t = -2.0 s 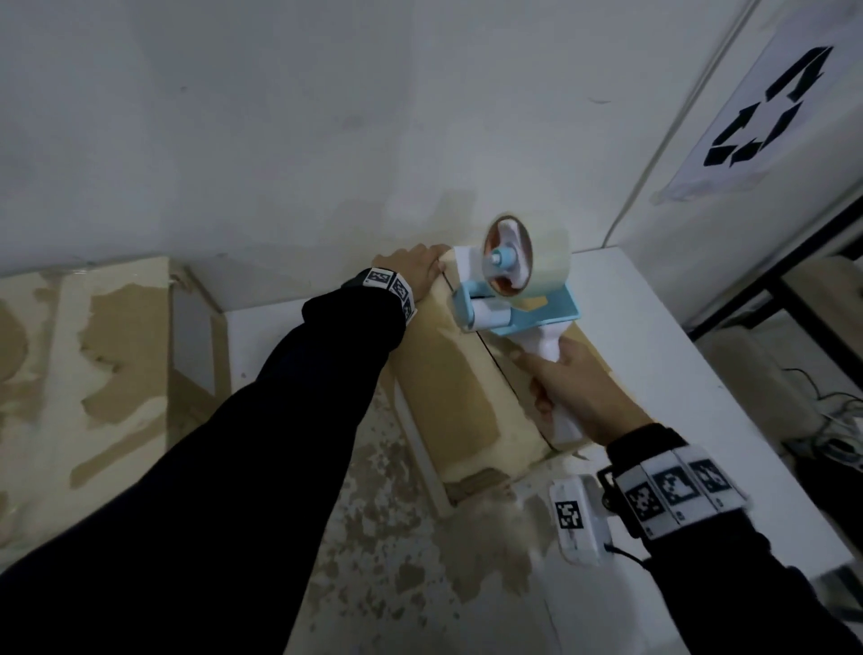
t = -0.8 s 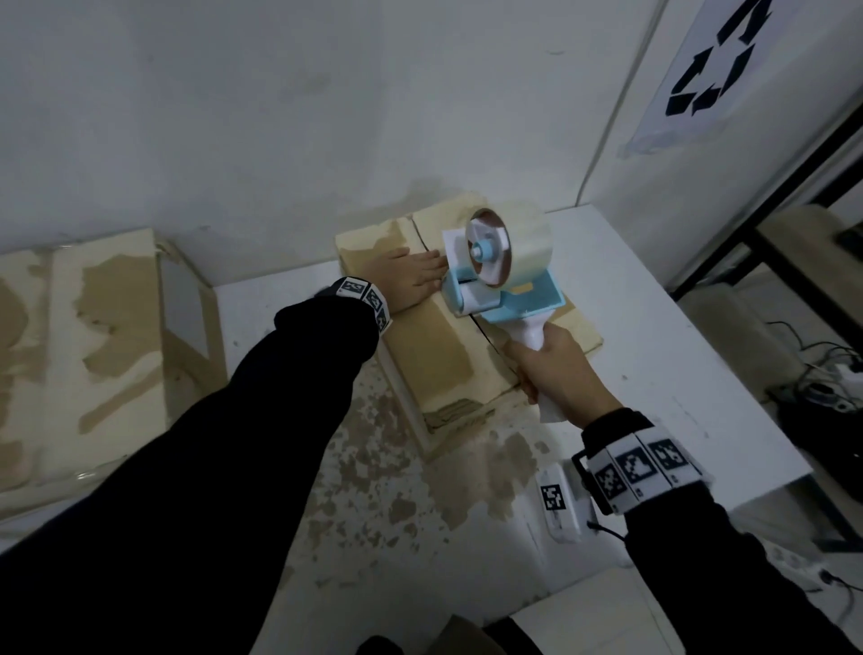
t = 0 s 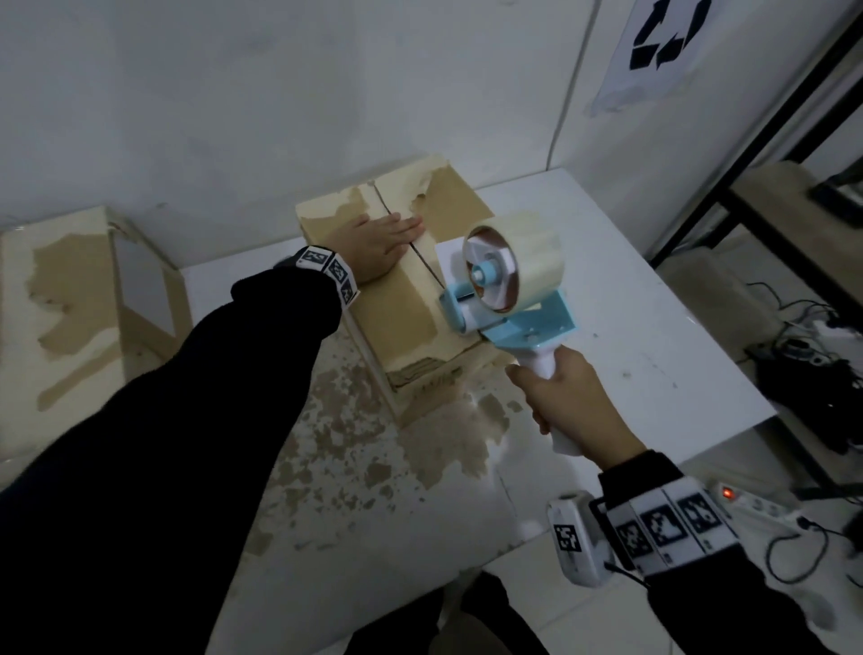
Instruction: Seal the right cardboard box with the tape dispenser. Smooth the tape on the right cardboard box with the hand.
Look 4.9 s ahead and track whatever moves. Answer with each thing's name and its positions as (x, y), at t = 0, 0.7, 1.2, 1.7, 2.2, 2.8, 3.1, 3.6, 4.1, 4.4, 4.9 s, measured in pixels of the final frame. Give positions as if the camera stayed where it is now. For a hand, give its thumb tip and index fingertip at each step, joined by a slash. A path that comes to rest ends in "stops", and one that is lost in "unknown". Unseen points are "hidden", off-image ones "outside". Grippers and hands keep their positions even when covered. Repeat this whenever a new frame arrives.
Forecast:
blue and white tape dispenser: (515, 305) (501, 293) (536, 325) (523, 333) (549, 351) (625, 342) (601, 325) (591, 328) (580, 334) stops
left hand: (404, 244)/(422, 222) (472, 369)/(464, 290) (477, 366)/(460, 281) (474, 364)/(465, 290) (475, 363)/(465, 281) (488, 372)/(463, 283) (476, 368)/(462, 280) (428, 359)/(432, 273) (432, 319)/(427, 265) (430, 312)/(424, 256) (377, 201)/(366, 153)
right hand: (515, 366)/(524, 381) (521, 368)/(529, 381) (570, 417)/(583, 432) (571, 416)/(593, 429) (599, 431)/(616, 441) (606, 391)/(620, 397) (584, 354)/(580, 371) (568, 307)/(573, 342) (450, 196)/(456, 202) (388, 180)/(376, 159) (345, 147)/(359, 189)

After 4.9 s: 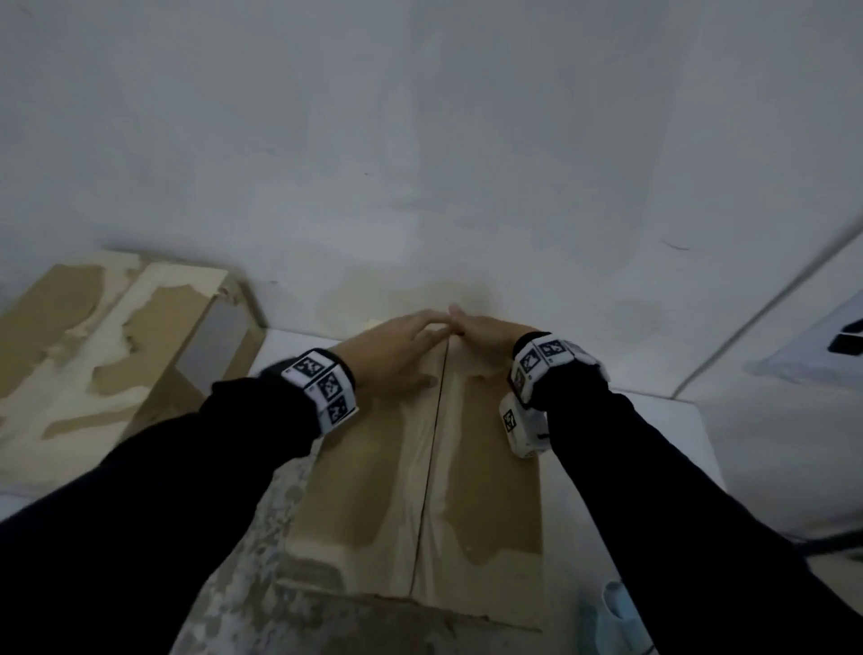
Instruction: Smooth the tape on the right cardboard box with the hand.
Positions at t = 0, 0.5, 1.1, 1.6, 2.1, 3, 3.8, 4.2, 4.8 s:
left hand: (439, 382)/(455, 328) (450, 393)/(461, 350) (408, 543)/(446, 458) (408, 545)/(445, 465) (397, 518)/(399, 455) (424, 490)/(453, 455) (384, 605)/(418, 528) (388, 628)/(413, 529) (397, 628)/(404, 540)
right hand: (442, 309)/(442, 345) (459, 288)/(445, 332) (433, 349)/(444, 340) (433, 437)/(435, 391) (422, 489)/(426, 432) (411, 621)/(400, 552) (411, 629)/(380, 593) (407, 607)/(387, 577) outside

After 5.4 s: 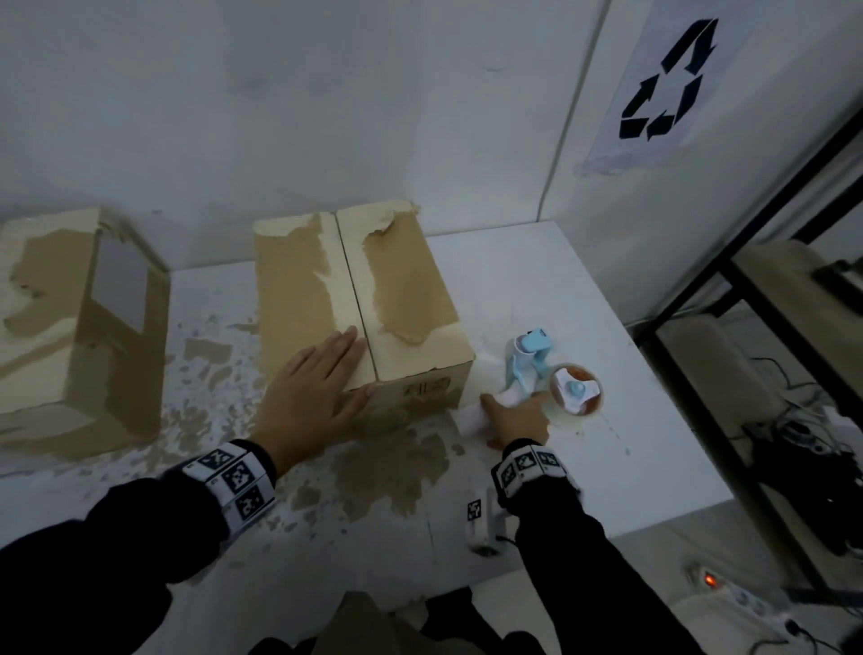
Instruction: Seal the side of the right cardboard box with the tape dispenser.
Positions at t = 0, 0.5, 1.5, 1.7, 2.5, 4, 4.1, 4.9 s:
blue and white tape dispenser: (542, 384) (558, 306) (402, 122) (383, 120) (411, 127) (376, 160) (374, 164) (374, 171)
left hand: (370, 383)/(357, 347) (367, 356)/(367, 321) (324, 184)/(336, 191) (312, 181)/(320, 191) (241, 201)/(248, 211) (255, 210)/(225, 208) (257, 189)/(240, 183) (323, 223)/(313, 223)
right hand: (476, 391)/(532, 396) (519, 337)/(556, 315) (408, 190)/(435, 208) (403, 192)/(415, 177) (444, 163)/(460, 158) (412, 187)/(414, 176) (412, 190)/(414, 181) (412, 193)/(408, 183)

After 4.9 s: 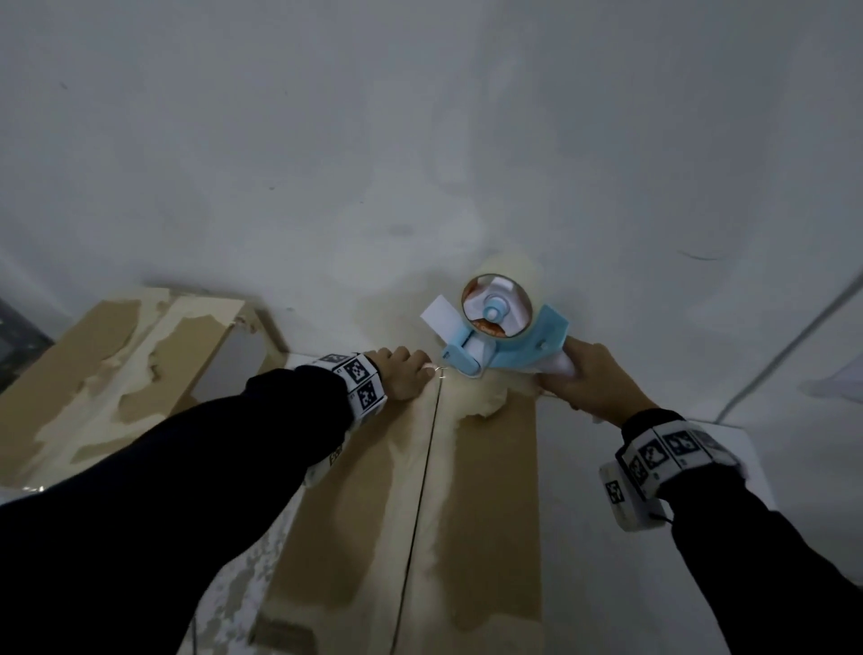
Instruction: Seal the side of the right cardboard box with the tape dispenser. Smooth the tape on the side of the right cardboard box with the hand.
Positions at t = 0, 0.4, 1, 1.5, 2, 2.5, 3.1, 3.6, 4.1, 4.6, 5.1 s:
blue and white tape dispenser: (499, 338) (532, 342) (598, 377) (609, 412) (606, 391) (609, 397) (603, 380) (612, 459) (629, 459) (595, 474) (604, 455)
left hand: (426, 375)/(419, 364) (427, 368)/(416, 364) (436, 369)/(414, 365) (441, 370)/(412, 360) (442, 372)/(413, 365) (512, 382)/(513, 358) (533, 390)/(516, 381) (532, 389)/(517, 378) (532, 392)/(517, 379) (476, 369)/(472, 339) (369, 357)/(380, 351)
right hand: (538, 375)/(538, 359) (579, 380)/(586, 374) (640, 420)/(661, 424) (621, 476)/(638, 490) (651, 435)/(671, 441) (626, 440)/(649, 455) (646, 422)/(666, 426) (645, 509)/(665, 518) (613, 515)/(622, 520) (567, 501)/(600, 511) (483, 397)/(489, 369)

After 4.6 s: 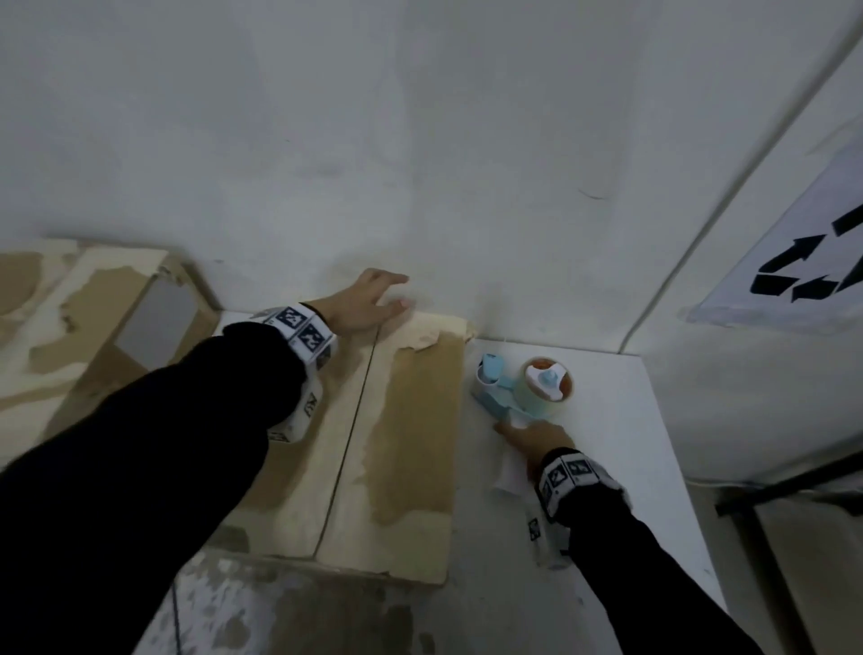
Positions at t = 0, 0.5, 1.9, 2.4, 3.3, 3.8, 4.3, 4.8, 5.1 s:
blue and white tape dispenser: (519, 400) (530, 379) stops
left hand: (408, 303)/(404, 278) (305, 299)/(317, 296) (292, 289)/(316, 300) (293, 289)/(313, 301) (323, 302)/(355, 291) (361, 302)/(378, 300) (410, 309)/(413, 310) (308, 349)/(323, 311) (288, 365)/(292, 327)
right hand: (494, 421)/(524, 430) (416, 331)/(423, 308) (290, 320)/(317, 294) (291, 327)/(317, 293) (325, 358)/(341, 320) (391, 355)/(408, 325) (418, 363)/(451, 321) (421, 360)/(453, 321) (436, 372)/(466, 342)

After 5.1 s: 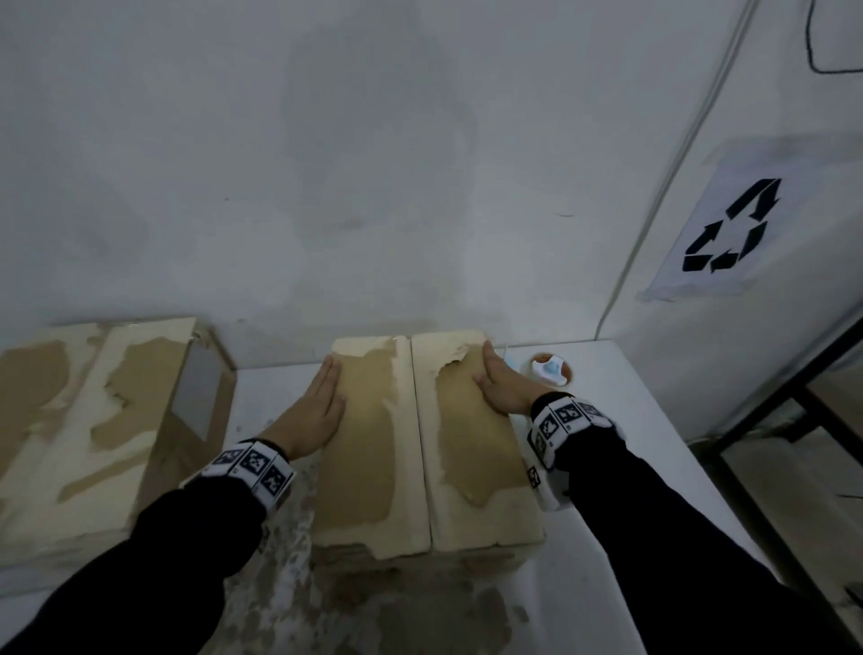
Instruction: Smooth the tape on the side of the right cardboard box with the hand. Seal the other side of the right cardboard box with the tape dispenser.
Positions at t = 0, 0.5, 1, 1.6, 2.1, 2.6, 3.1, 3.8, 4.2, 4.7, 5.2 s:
blue and white tape dispenser: (542, 374) (534, 394) (534, 385) (567, 269) (559, 269) (497, 303) (429, 373) (394, 468) (418, 482) (499, 433) (505, 449)
left hand: (348, 393)/(339, 361) (346, 392)/(337, 364) (346, 391)/(337, 364) (473, 312)/(468, 316) (500, 306)/(514, 306) (436, 365)/(445, 371) (349, 449)/(352, 464) (280, 553)/(285, 574) (309, 545)/(320, 552) (285, 532)/(278, 567) (311, 541)/(306, 564)
right hand: (474, 375)/(488, 346) (554, 406)/(575, 399) (527, 419)/(529, 421) (561, 339)/(575, 338) (538, 343)/(550, 344) (500, 368)/(514, 370) (434, 455)/(441, 441) (417, 577)/(430, 563) (457, 581)/(480, 587) (529, 521)/(536, 510) (541, 522)/(566, 527)

